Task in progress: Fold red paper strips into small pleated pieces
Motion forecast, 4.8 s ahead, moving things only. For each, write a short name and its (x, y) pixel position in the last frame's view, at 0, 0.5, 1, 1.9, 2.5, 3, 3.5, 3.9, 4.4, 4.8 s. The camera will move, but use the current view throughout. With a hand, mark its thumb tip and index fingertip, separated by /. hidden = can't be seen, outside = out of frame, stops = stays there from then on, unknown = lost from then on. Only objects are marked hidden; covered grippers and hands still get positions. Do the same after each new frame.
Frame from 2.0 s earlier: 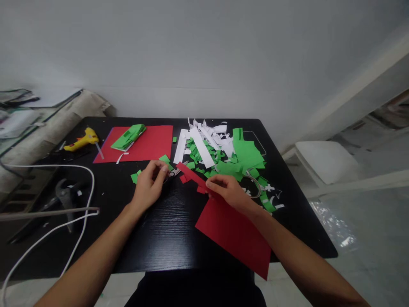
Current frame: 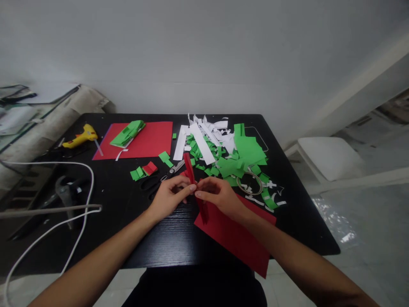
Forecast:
long red paper strip: (195, 185) (195, 185) (196, 185) (188, 181) (185, 183) (194, 174) (188, 177) (192, 178) (184, 177) (197, 197)
left hand: (198, 186)/(194, 188) (197, 186)/(194, 186) (199, 186)/(195, 189) (197, 187)/(193, 189) (171, 162)/(170, 165) (189, 176)/(184, 179) (196, 182)/(191, 188) (195, 182)/(189, 187) (187, 180)/(189, 179) (193, 193)/(198, 192)
right hand: (194, 195)/(197, 189) (194, 194)/(198, 187) (194, 195)/(199, 185) (192, 195)/(192, 200) (192, 193)/(196, 202) (199, 182)/(195, 189) (194, 192)/(194, 187) (198, 183)/(195, 186) (197, 187)/(194, 186) (201, 184)/(202, 172)

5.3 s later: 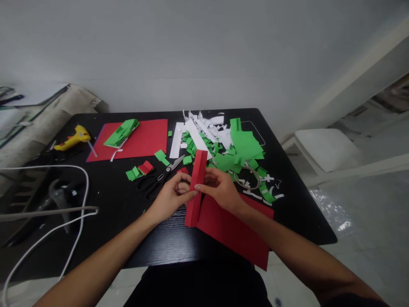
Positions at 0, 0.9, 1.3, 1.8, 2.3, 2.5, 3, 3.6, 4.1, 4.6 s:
long red paper strip: (196, 188) (206, 179) (198, 184) (195, 182) (193, 184) (191, 184) (191, 184) (190, 184) (191, 185) (189, 195)
left hand: (200, 195)/(192, 186) (201, 203)/(201, 205) (193, 187)/(193, 193) (192, 183)/(194, 190) (191, 184)/(190, 174) (190, 184)/(194, 176) (191, 185)/(194, 175) (191, 186)/(195, 176) (191, 186)/(195, 174) (191, 184)/(193, 179)
right hand: (194, 186)/(199, 171) (207, 169)/(208, 167) (198, 181)/(198, 177) (198, 183)/(194, 179) (196, 181)/(196, 180) (196, 182)/(199, 180) (198, 180)/(201, 178) (198, 180)/(200, 178) (198, 181)/(202, 175) (196, 184)/(197, 179)

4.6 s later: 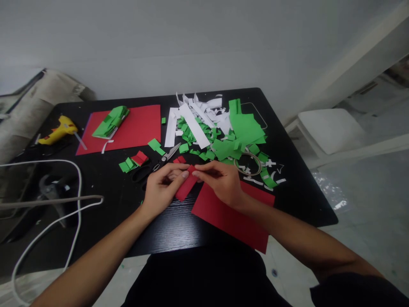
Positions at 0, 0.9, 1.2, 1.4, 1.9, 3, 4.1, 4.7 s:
long red paper strip: (187, 184) (185, 186) (185, 186) (185, 186) (185, 191) (195, 163) stops
left hand: (188, 173)/(190, 168) (183, 171)/(184, 172) (183, 171)/(184, 172) (184, 171)/(184, 171) (190, 175)/(190, 175) (182, 168)/(176, 162) (187, 171)/(182, 170) (184, 169)/(180, 169)
right hand: (193, 173)/(194, 168) (192, 176)/(194, 171) (192, 175)/(195, 172) (193, 175)/(195, 173) (190, 178)/(192, 177) (204, 154)/(208, 155) stops

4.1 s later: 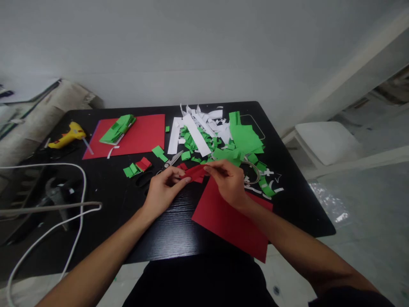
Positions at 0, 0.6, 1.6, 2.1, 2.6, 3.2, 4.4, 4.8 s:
long red paper strip: (196, 172) (195, 171) (196, 169) (196, 169) (195, 168) (190, 165) (198, 186) (198, 186)
left hand: (189, 178)/(184, 176) (186, 176)/(182, 175) (186, 174)/(184, 176) (189, 174)/(187, 177) (188, 173)/(186, 179) (179, 166)/(177, 170) (189, 181)/(190, 181) (187, 180)/(188, 182)
right hand: (205, 166)/(206, 166) (206, 164)/(207, 164) (208, 161)/(212, 161) (208, 160)/(212, 161) (207, 160)/(211, 162) (203, 166)/(207, 167) (193, 184)/(192, 187) (192, 185)/(192, 188)

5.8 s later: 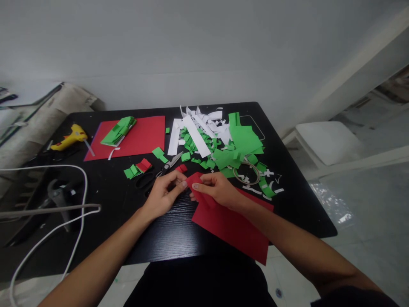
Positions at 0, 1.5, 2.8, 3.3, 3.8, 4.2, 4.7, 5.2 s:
long red paper strip: (198, 188) (200, 193) (197, 213) (195, 209) (198, 201) (190, 200) (191, 201) (190, 186)
left hand: (188, 181)/(188, 185) (189, 181)/(186, 185) (192, 190)/(189, 195) (190, 189)/(188, 193) (183, 185)/(182, 189) (187, 186)/(192, 177) (188, 183)/(190, 182) (186, 178)/(181, 175)
right hand: (191, 186)/(194, 191) (190, 187)/(192, 192) (196, 192)/(196, 193) (198, 190)/(200, 191) (201, 182)/(203, 185) (196, 182)/(200, 184) (196, 181)/(198, 183) (195, 179)/(203, 176)

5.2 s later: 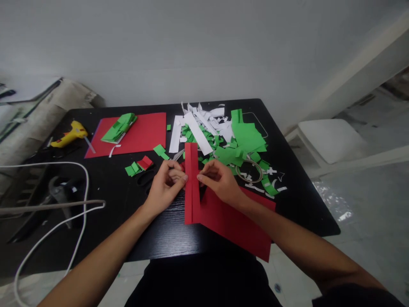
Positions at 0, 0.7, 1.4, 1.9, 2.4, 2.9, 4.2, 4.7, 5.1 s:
long red paper strip: (192, 183) (193, 176) (192, 179) (193, 182) (191, 178) (195, 174) (193, 170) stops
left hand: (188, 176)/(182, 172) (191, 182)/(191, 173) (190, 180)/(191, 175) (190, 179)/(191, 176) (182, 174)/(180, 174) (183, 168)/(182, 171) (180, 166)/(180, 171) (172, 163)/(177, 169) (177, 164)/(177, 169)
right hand: (196, 177)/(205, 174) (195, 181)/(195, 173) (195, 179)/(193, 173) (196, 178)/(194, 175) (192, 183)/(192, 175) (198, 174)/(200, 170) (204, 165)/(205, 162) stops

